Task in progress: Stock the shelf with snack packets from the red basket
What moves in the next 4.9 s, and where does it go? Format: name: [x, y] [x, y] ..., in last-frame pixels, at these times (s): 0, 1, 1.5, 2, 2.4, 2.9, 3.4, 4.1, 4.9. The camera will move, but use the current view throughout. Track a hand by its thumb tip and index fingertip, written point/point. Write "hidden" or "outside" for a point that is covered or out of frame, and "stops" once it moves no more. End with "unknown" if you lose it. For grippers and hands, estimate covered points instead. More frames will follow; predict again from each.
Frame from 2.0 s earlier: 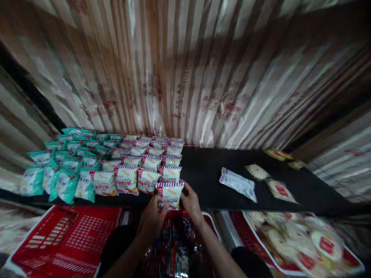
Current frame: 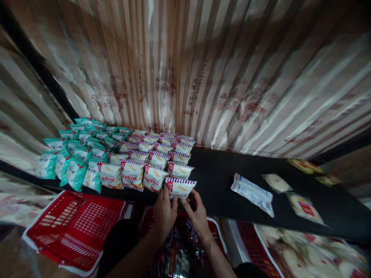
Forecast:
white snack packet with striped edges: [253, 194] [253, 194] [253, 194] [253, 194] [253, 194] [253, 194] [242, 192] [208, 226] [193, 239]
left hand: [173, 197]/[167, 184] [158, 201]/[159, 192] [173, 206]/[175, 205] [172, 201]/[173, 203] [176, 200]/[177, 204] [182, 215]/[181, 225] [199, 240]/[200, 250] [206, 230]/[202, 227] [182, 242]/[177, 238]
right hand: [183, 199]/[187, 189] [176, 195]/[181, 191] [194, 190]/[192, 183] [186, 189]/[183, 188] [186, 185]/[182, 179] [215, 193]/[210, 186] [242, 195]/[247, 188] [215, 238]/[216, 216] [197, 258]/[195, 231]

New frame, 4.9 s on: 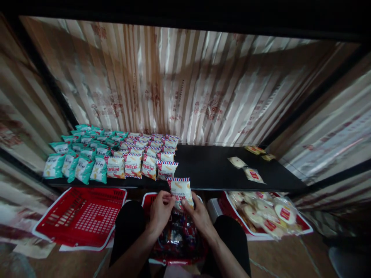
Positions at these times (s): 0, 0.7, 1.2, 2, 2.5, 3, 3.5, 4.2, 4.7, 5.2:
white snack packet with striped edges: [181, 193] [161, 190] [152, 185] [148, 177] [150, 178] stops
left hand: [174, 197]/[171, 198] [162, 200]/[159, 191] [153, 194]/[151, 186] [147, 180]/[146, 176] [149, 181]/[147, 178] [148, 180]/[147, 176] [149, 180]/[146, 177] [151, 178]/[148, 176] [150, 179]/[149, 175] [147, 182]/[147, 177]
right hand: [183, 200]/[182, 191] [162, 197]/[162, 190] [152, 188]/[154, 182] [161, 167]/[158, 161] [169, 151]/[166, 152] [157, 144]/[155, 143] [184, 168]/[186, 165] [170, 174]/[174, 170] [169, 174]/[174, 171] [173, 174]/[175, 164]

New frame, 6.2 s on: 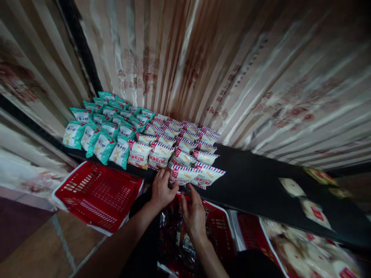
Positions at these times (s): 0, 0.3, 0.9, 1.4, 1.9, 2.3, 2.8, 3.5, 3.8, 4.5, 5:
white snack packet with striped edges: [184, 175] [183, 175] [186, 174] [184, 173] [180, 172] [180, 172] [179, 170] stops
left hand: [175, 181]/[174, 176] [173, 180]/[172, 173] [164, 174]/[169, 168] [169, 159]/[170, 145] [165, 160]/[168, 150] [166, 162]/[169, 151] [176, 188]/[180, 183] [180, 182]/[176, 183] [180, 180]/[176, 183] [180, 181]/[176, 183] [176, 184]/[175, 184]
right hand: [185, 196]/[188, 186] [183, 189]/[192, 180] [182, 183]/[187, 183] [182, 181]/[186, 182] [178, 179]/[183, 179] [179, 179]/[183, 174] [180, 186]/[187, 174] [202, 185]/[219, 178] [202, 183]/[209, 175] [202, 184]/[212, 177] [189, 205]/[190, 193]

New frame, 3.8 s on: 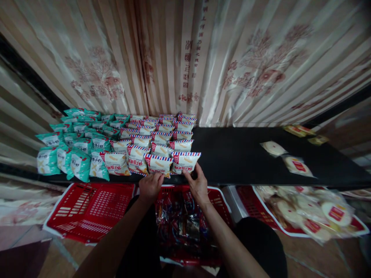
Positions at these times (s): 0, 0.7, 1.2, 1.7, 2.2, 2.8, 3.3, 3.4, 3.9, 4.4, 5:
left hand: [163, 175]/[160, 178] [163, 175]/[161, 178] [158, 180]/[158, 179] [129, 176]/[112, 166] [137, 171]/[123, 160] [141, 171]/[129, 159] [139, 179]/[135, 169] [140, 185]/[140, 175] [163, 184]/[164, 179] [161, 179]/[162, 176] [165, 173]/[156, 158]
right hand: [185, 171]/[192, 161] [185, 172]/[195, 162] [174, 196]/[171, 184] [157, 185]/[148, 174] [158, 185]/[149, 174] [160, 185]/[151, 173] [164, 190]/[155, 177] [165, 191]/[157, 178] [194, 182]/[199, 171] [188, 180]/[196, 168] [181, 171]/[199, 159]

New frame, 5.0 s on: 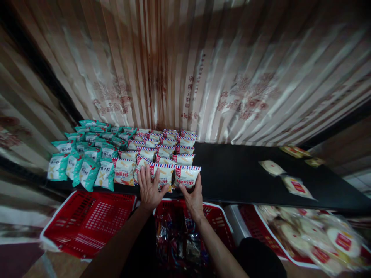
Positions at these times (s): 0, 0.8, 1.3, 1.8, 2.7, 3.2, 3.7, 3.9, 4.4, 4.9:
left hand: [167, 184]/[159, 169] [167, 181]/[162, 166] [167, 181]/[162, 167] [163, 191]/[163, 177] [165, 205]/[170, 188] [146, 200]/[149, 188] [126, 188]/[124, 174] [126, 188]/[124, 174] [140, 186]/[138, 174] [143, 187]/[142, 174]
right hand: [182, 184]/[199, 173] [180, 180]/[187, 171] [180, 180]/[190, 170] [183, 189]/[198, 177] [184, 196]/[192, 183] [186, 204]/[192, 189] [139, 202]/[135, 190] [139, 199]/[135, 187] [139, 154]/[134, 150] [135, 141]/[135, 139]

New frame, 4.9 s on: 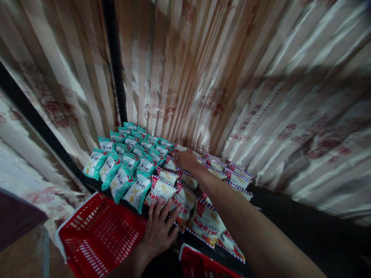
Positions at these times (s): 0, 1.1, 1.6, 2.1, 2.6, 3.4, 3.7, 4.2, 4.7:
right hand: [176, 161]/[175, 157] [167, 174]/[163, 171] [177, 153]/[175, 154] [179, 152]/[178, 153] [179, 150]/[178, 151] [182, 149]/[180, 146] [182, 149]/[180, 147] [188, 149]/[182, 148] [188, 165]/[180, 166]

